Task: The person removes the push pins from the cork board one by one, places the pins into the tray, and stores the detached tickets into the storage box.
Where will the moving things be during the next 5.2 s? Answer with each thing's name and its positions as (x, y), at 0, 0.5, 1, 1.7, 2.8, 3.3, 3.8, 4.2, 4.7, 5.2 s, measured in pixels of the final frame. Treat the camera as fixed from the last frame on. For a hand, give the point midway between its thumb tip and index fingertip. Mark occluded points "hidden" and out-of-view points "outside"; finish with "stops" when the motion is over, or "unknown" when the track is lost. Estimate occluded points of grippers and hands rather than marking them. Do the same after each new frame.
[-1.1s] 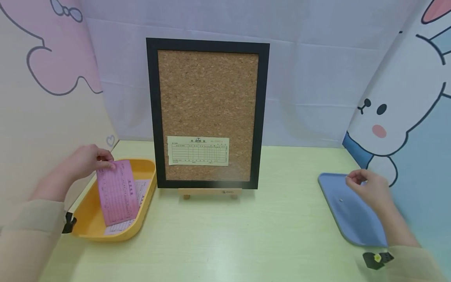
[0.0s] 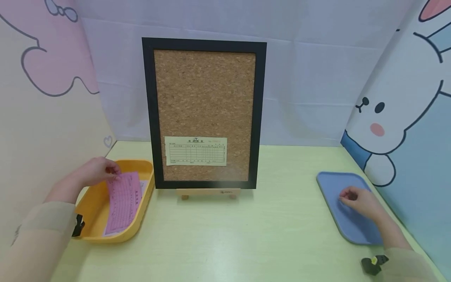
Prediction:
left hand: (119, 178) (122, 181) (127, 181) (129, 170) (134, 147) (142, 145) (154, 144) (162, 145) (167, 146) (166, 144)
right hand: (339, 199) (339, 203) (341, 204) (346, 200) (334, 173) (323, 167) (302, 165) (284, 162) (262, 161) (236, 156)

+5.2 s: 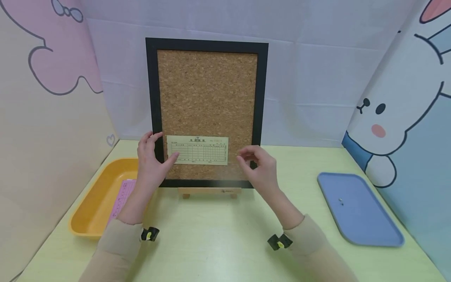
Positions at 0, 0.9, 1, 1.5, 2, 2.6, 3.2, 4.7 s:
right hand: (238, 155) (208, 144) (207, 144) (205, 141) (201, 139) stops

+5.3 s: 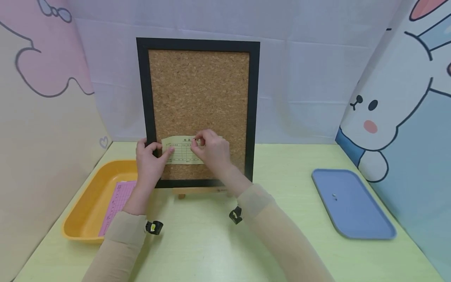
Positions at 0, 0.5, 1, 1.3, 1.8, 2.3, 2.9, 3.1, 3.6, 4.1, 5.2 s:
yellow paper ticket: (190, 150) (187, 148) (185, 147) (186, 147) (185, 146) (180, 141) (172, 149) (165, 152) (144, 158) (129, 165) (109, 182)
small clear push pin: (193, 139) (196, 139) (209, 135) (220, 133) (246, 131) (273, 129) (303, 134) (313, 136) (332, 142) (342, 150) (351, 174)
left hand: (167, 150) (163, 149) (158, 148) (158, 148) (158, 146) (153, 142) (145, 142) (139, 141) (122, 142) (114, 145) (102, 162)
right hand: (194, 140) (198, 139) (210, 136) (222, 133) (249, 132) (276, 129) (307, 134) (317, 136) (336, 143) (345, 152) (353, 177)

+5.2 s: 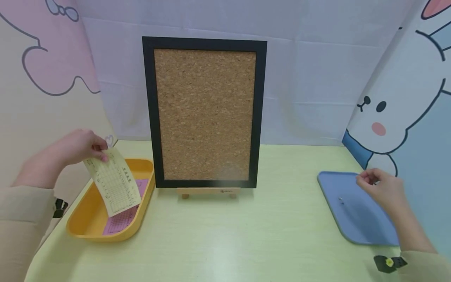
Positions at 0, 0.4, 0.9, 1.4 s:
yellow paper ticket: (114, 181) (116, 192) (124, 200) (124, 206)
small clear push pin: (358, 176) (353, 185) (349, 194) (345, 200)
left hand: (107, 160) (112, 171) (119, 179) (128, 184)
right hand: (359, 179) (354, 187) (350, 196) (347, 200)

